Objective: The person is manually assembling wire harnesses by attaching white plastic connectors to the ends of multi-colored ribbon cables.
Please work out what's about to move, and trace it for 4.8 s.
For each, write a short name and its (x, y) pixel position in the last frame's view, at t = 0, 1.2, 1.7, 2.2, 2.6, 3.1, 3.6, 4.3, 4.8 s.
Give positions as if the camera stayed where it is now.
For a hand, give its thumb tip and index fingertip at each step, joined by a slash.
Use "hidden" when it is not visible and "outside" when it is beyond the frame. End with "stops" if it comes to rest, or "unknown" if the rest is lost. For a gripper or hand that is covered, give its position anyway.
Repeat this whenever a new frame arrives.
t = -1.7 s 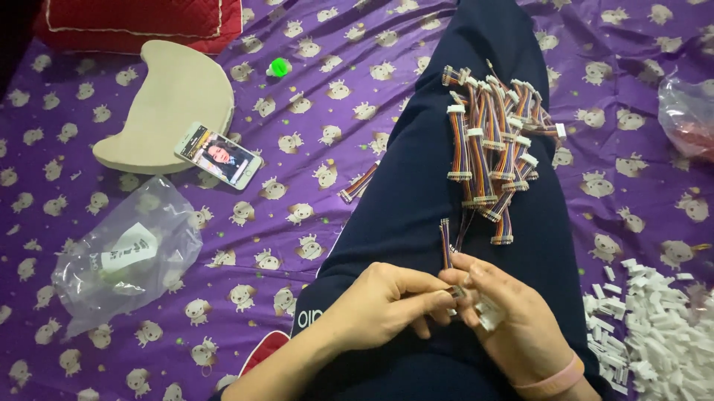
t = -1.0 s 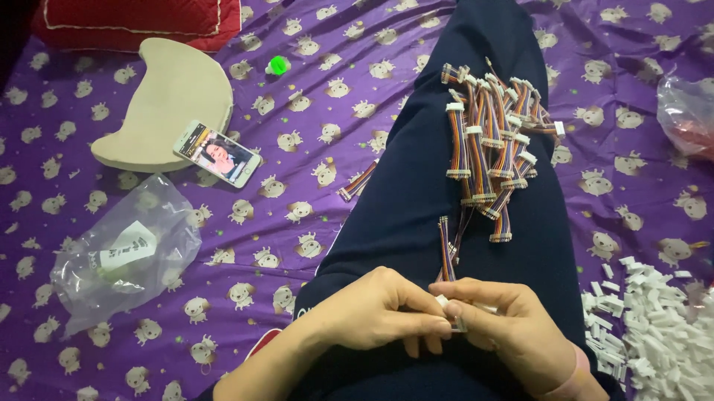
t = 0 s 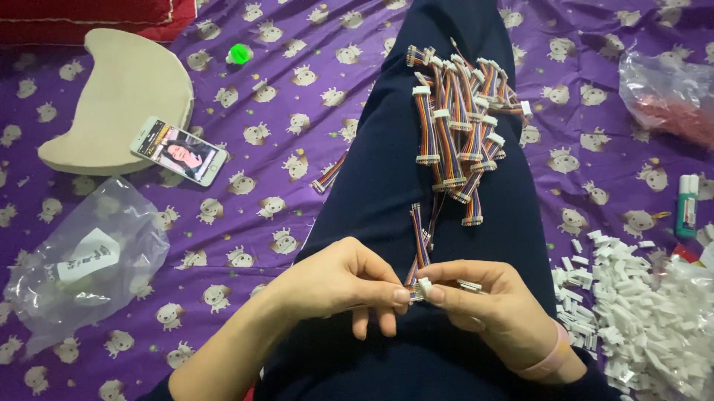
multicolored ribbon cable: (412, 294) (406, 293) (403, 292) (410, 278) (410, 280) (413, 282) (412, 285) (415, 278) (414, 277)
white plastic connector: (424, 287) (417, 290) (415, 290) (420, 276) (425, 273) (424, 278) stops
left hand: (411, 299)/(403, 315) (407, 299)/(398, 312) (403, 302)/(398, 312) (416, 288)/(404, 306) (420, 266)/(414, 280) (415, 267)/(409, 292) (405, 274)/(402, 299) (416, 285)/(403, 312) (412, 279)/(399, 292)
right hand: (427, 291)/(413, 277) (424, 291)/(412, 278) (422, 292)/(413, 281) (419, 278)/(416, 271) (426, 273)/(421, 268) (426, 281)/(420, 271) stops

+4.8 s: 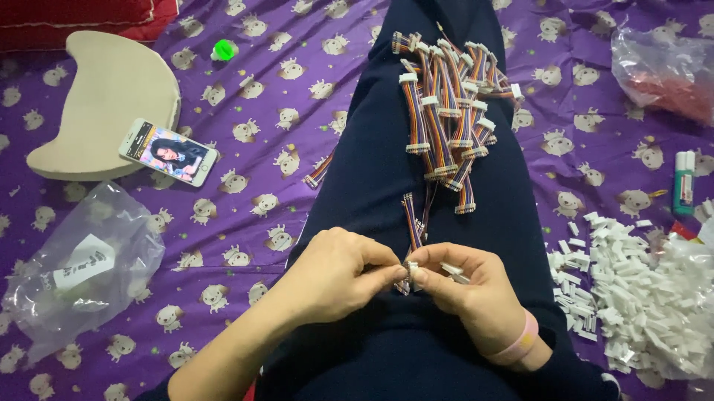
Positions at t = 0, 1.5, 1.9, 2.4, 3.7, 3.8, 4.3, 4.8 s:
multicolored ribbon cable: (413, 225) (412, 238) (410, 239) (403, 243) (399, 307) (393, 308) (427, 258) (422, 258)
handful of white plastic connectors: (453, 272) hidden (456, 262) (448, 288) hidden hidden hidden hidden
left hand: (402, 272)/(390, 286) (408, 245)/(414, 236) (416, 247)/(391, 275) (408, 224)/(426, 227) (431, 272)/(439, 291) (429, 268)/(431, 299) (430, 265)/(420, 290) (427, 262)/(417, 295)
right hand: (413, 273)/(407, 266) (418, 255)/(417, 248) (413, 261)/(412, 274) (404, 283)/(409, 304) (426, 251)/(414, 248) (422, 259)/(411, 257) (438, 240)/(427, 245) (427, 242)/(413, 244)

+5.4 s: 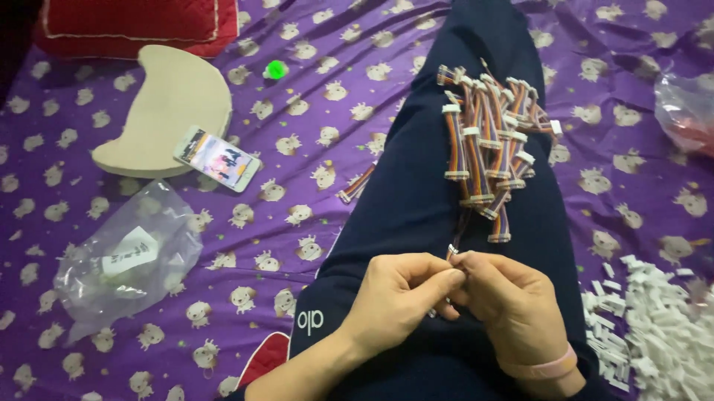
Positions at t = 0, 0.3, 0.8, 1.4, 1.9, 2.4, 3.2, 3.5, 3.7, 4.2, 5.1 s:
multicolored ribbon cable: (455, 274) (443, 278) (449, 286) (452, 298) (452, 311) (442, 314) (437, 308) (434, 305) (431, 303) (431, 306) (437, 289)
white plastic connector: hidden hidden hidden (450, 285) (448, 297) (449, 300) (445, 301) (444, 298) (442, 298) (440, 302) (443, 283)
handful of white plastic connectors: hidden (499, 318) (482, 292) (483, 315) (486, 308) (493, 304) (490, 301) stops
left hand: (461, 275)/(466, 286) (445, 273)/(451, 284) (443, 290)/(445, 310) (448, 305)/(460, 310) (444, 317)/(455, 319) (436, 321)/(438, 331) (435, 311)/(431, 324) (434, 307)/(428, 321) (430, 305)/(424, 320) (429, 309)/(422, 322) (440, 295)/(428, 315)
right hand: (468, 259)/(450, 263) (491, 238)/(462, 244) (480, 265)/(453, 257) (456, 276)/(441, 268) (454, 303)/(431, 281) (453, 296)/(439, 294) (449, 295)/(436, 294) (449, 294)/(435, 289) (446, 303)/(432, 290) (445, 305)/(434, 297) (444, 286)/(439, 284)

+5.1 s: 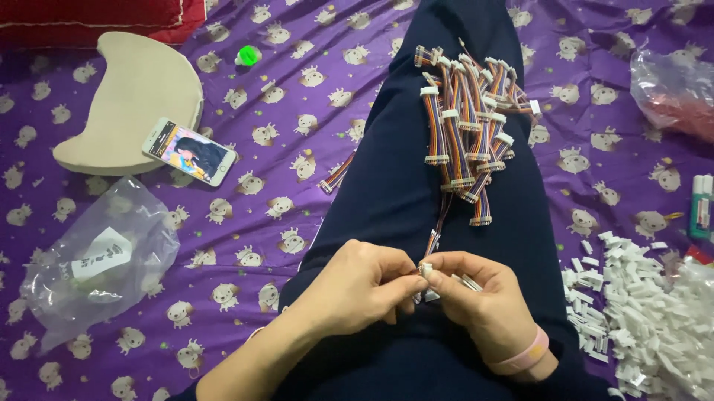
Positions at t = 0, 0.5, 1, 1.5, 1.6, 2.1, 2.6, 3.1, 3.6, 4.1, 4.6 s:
multicolored ribbon cable: (419, 276) (405, 279) (419, 277) (417, 276) (419, 276) (416, 274) (418, 273) (415, 270) (420, 265) (404, 277) (434, 230)
white plastic connector: (426, 270) (431, 271) (432, 269) (428, 272) (427, 274) (424, 275) (427, 273) (429, 269) (431, 263) (427, 275) (465, 228)
left hand: (423, 282)/(411, 303) (415, 260)/(415, 286) (420, 263)/(419, 289) (421, 273)/(407, 300) (421, 274)/(407, 304) (416, 277)/(404, 303) (420, 276)/(398, 297) (410, 272)/(401, 274) (420, 267)/(418, 275) (404, 253)/(407, 272) (407, 214)/(408, 187)
right hand: (427, 273)/(422, 271) (432, 271)/(425, 266) (434, 270)/(424, 268) (430, 275)/(425, 270) (428, 278)/(421, 273) (425, 277)/(419, 272) (423, 276)/(417, 271) (425, 272)/(420, 267) (431, 269)/(425, 262) (431, 274)/(425, 270) (467, 234)/(465, 222)

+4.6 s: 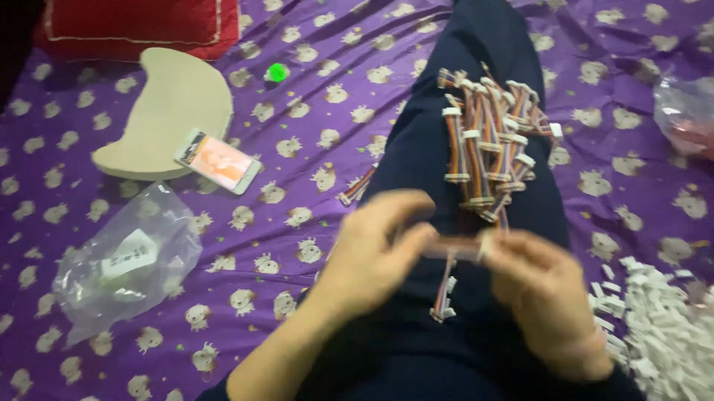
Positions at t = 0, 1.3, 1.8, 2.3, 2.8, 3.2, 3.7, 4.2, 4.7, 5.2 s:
multicolored ribbon cable: (455, 247) (490, 159) stops
multicolored ribbon cable: (444, 287) (433, 274) (423, 320) (460, 285) (451, 294) (457, 302) (459, 305) (449, 303) stops
white plastic connector: (486, 247) (528, 159) stops
white plastic connector: hidden hidden hidden (479, 270) (459, 279) (459, 291) (453, 289) (461, 296) (459, 294) (455, 295)
handful of white plastic connectors: hidden hidden hidden (485, 292) (483, 313) (482, 318) (491, 320) (500, 322) stops
left hand: (429, 231)/(431, 204) (434, 239)/(455, 242) (466, 288)/(468, 320) (456, 287)/(468, 297) (449, 296)/(450, 316) (454, 305)/(459, 320) (454, 306)/(457, 318) (449, 308)/(445, 319) (445, 300)/(436, 316) (446, 303)/(435, 319)
right hand: (487, 253)/(484, 241) (423, 316)/(450, 344) (455, 280)/(438, 277) (482, 271)/(460, 251) (467, 274)/(439, 270) (461, 285)/(442, 285) (459, 296)/(434, 277) (462, 299)/(452, 287) stops

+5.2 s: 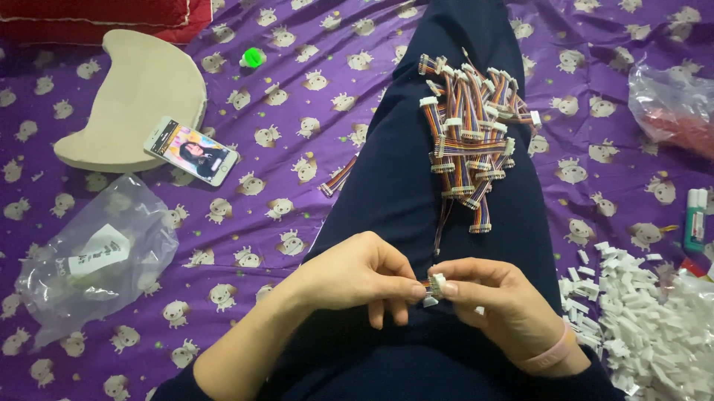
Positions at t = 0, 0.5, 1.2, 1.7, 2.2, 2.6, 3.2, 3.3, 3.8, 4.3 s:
multicolored ribbon cable: (428, 288) (424, 286) (421, 281) (424, 279) (420, 276) (435, 274) (438, 271) (438, 274) (428, 276) (427, 260)
white plastic connector: (437, 284) (435, 282) (431, 281) (436, 276) (445, 270) (452, 269) (448, 266) (447, 270) (437, 276) (447, 265)
handful of white plastic connectors: (480, 310) (476, 287) (470, 288) (476, 286) (479, 283) (481, 281) (484, 277) (485, 281) (475, 285) (487, 281)
left hand: (428, 292)/(417, 308) (423, 290)/(412, 304) (423, 286)/(413, 306) (429, 272)/(425, 287) (430, 256)/(432, 281) (440, 261)/(441, 284) (446, 273)/(430, 305) (442, 267)/(429, 299) (427, 285)/(409, 307) (421, 264)/(419, 266)
right hand: (440, 287)/(430, 276) (440, 283)/(427, 275) (430, 285)/(425, 277) (436, 278)/(430, 271) (443, 268)/(437, 266) (451, 268)/(442, 262) (445, 263)/(439, 263) (444, 266)/(438, 268) (432, 274)/(429, 272) (445, 262)/(439, 258)

